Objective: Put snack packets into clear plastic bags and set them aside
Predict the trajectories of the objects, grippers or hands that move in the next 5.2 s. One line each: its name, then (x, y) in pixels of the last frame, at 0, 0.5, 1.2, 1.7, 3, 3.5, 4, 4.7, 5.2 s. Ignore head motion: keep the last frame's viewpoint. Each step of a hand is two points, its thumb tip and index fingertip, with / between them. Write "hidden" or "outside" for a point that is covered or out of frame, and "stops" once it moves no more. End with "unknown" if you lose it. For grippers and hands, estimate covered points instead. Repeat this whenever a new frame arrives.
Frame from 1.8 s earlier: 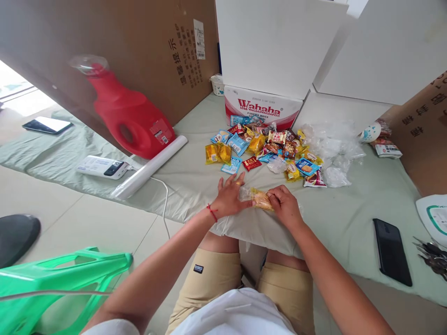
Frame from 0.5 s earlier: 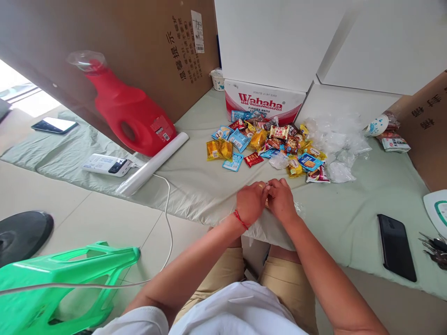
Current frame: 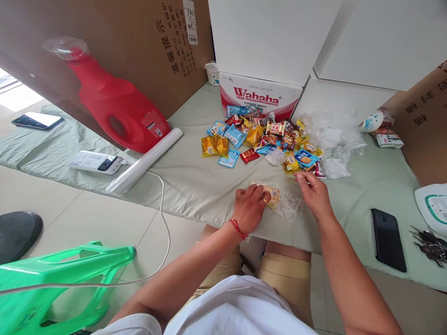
yellow snack bundle in clear plastic: (271, 195) (272, 197) (267, 193) (279, 200) (382, 174) (380, 153) (378, 133) (385, 140) (385, 140)
clear plastic sheet: hidden hidden hidden hidden hidden hidden (330, 141) (307, 145) (295, 165)
left hand: (263, 199)/(268, 195) (266, 202)/(271, 197) (268, 197)/(262, 190) (281, 219)/(288, 221) (293, 176)/(295, 173) (284, 179)/(288, 181) (280, 177)/(290, 175) (279, 155)/(284, 159) (289, 170)/(284, 170)
right hand: (297, 176)/(292, 175) (293, 193)/(295, 188) (279, 203)/(282, 207) (291, 202)/(283, 200) (381, 173)/(388, 178) unknown

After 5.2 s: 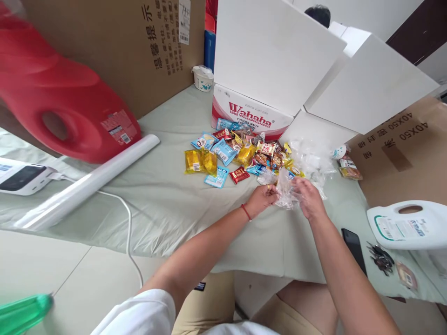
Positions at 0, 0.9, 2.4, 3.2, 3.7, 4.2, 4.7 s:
clear plastic sheet: (286, 190) (302, 210) (253, 225) (258, 216) (250, 199) (260, 225) (272, 235)
left hand: (285, 199)/(278, 197) (295, 208)/(288, 204) (238, 222)/(236, 194) (229, 213)/(222, 212) (228, 196)/(223, 197) (234, 194)/(227, 199) (264, 245)/(262, 207)
right hand: (301, 180)/(296, 179) (317, 207)/(313, 209) (278, 215)/(279, 216) (294, 197)/(295, 197) (276, 204)/(276, 201) (290, 239)/(291, 245) (299, 241)/(295, 229)

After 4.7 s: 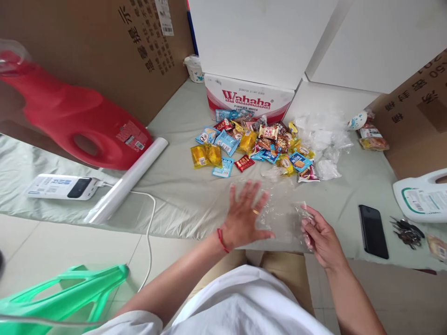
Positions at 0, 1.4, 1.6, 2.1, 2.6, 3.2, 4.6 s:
clear plastic sheet: (271, 171) (268, 180) (273, 190) (260, 199) (260, 205) (274, 219) (269, 205)
left hand: (270, 225)/(265, 192) (263, 173)/(258, 186) (268, 185)/(258, 200) (251, 179)/(245, 193) (249, 178)/(243, 187) (267, 194)/(266, 202) (249, 214)/(251, 204)

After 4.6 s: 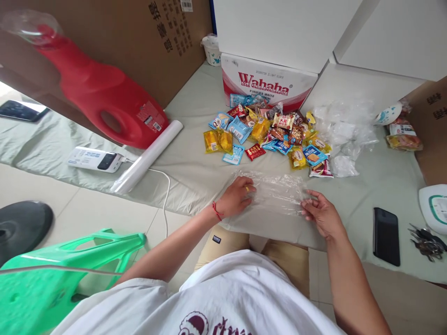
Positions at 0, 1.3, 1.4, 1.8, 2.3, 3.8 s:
clear plastic sheet: (276, 195) (279, 198) (282, 199) (272, 196) (266, 188) (272, 204)
left hand: (255, 201)/(257, 192) (270, 180)/(269, 183) (262, 176)/(261, 180) (240, 161)/(240, 163) (237, 156)/(237, 161) (242, 200)/(241, 185)
right hand: (299, 202)/(304, 191) (312, 206)/(310, 197) (317, 205)/(314, 197) (320, 180)/(321, 177) (288, 195)/(300, 183) (303, 204)/(298, 192)

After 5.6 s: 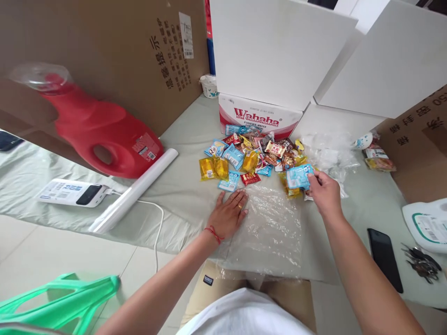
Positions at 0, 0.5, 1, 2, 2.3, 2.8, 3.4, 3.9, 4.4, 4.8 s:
light blue snack packet: (299, 177) (265, 220) (258, 231) stops
yellow snack packet: (250, 161) (250, 161) (250, 161) (263, 217) (261, 211) (283, 211) (258, 223) (259, 219) (265, 224) (262, 220)
right hand: (304, 176)/(300, 177) (279, 222)/(279, 223) (272, 179)/(265, 174) (266, 212)/(266, 207) (262, 221)/(263, 204) (285, 210)/(279, 203) (264, 236)/(261, 215) (264, 227)/(259, 210) (270, 231)/(267, 216) (262, 231)/(262, 216)

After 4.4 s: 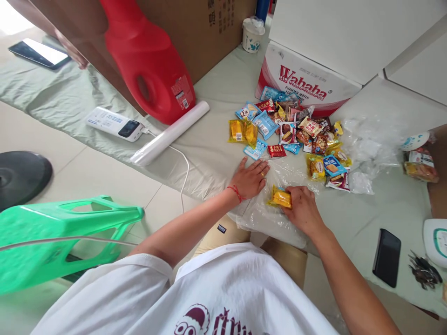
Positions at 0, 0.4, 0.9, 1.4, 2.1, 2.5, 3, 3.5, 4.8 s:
clear plastic sheet: (274, 203) (274, 203) (274, 203) (274, 203) (276, 196) (275, 190) (270, 184) (274, 186) (276, 196)
light blue snack packet: (279, 200) (279, 200) (279, 200) (279, 200) (280, 198) (276, 203) (274, 203) (280, 209) hidden
yellow snack packet: (281, 197) (280, 193) (275, 199) (280, 200) (278, 202) (273, 195) (272, 194) (280, 199) (273, 194)
left hand: (266, 179)/(272, 168) (265, 180)/(271, 168) (265, 179)/(271, 168) (264, 177)/(270, 168) (245, 176)/(254, 175) (223, 183)/(232, 168) (237, 179)/(235, 176) (276, 202)/(287, 201) (265, 212)/(271, 214)
right hand: (284, 204)/(284, 191) (278, 202)/(281, 189) (274, 208)/(278, 190) (283, 224)/(293, 196) (293, 216)/(286, 214) (281, 190)/(280, 192) (282, 189)/(282, 195) (290, 192)/(289, 193) (278, 208)/(266, 197)

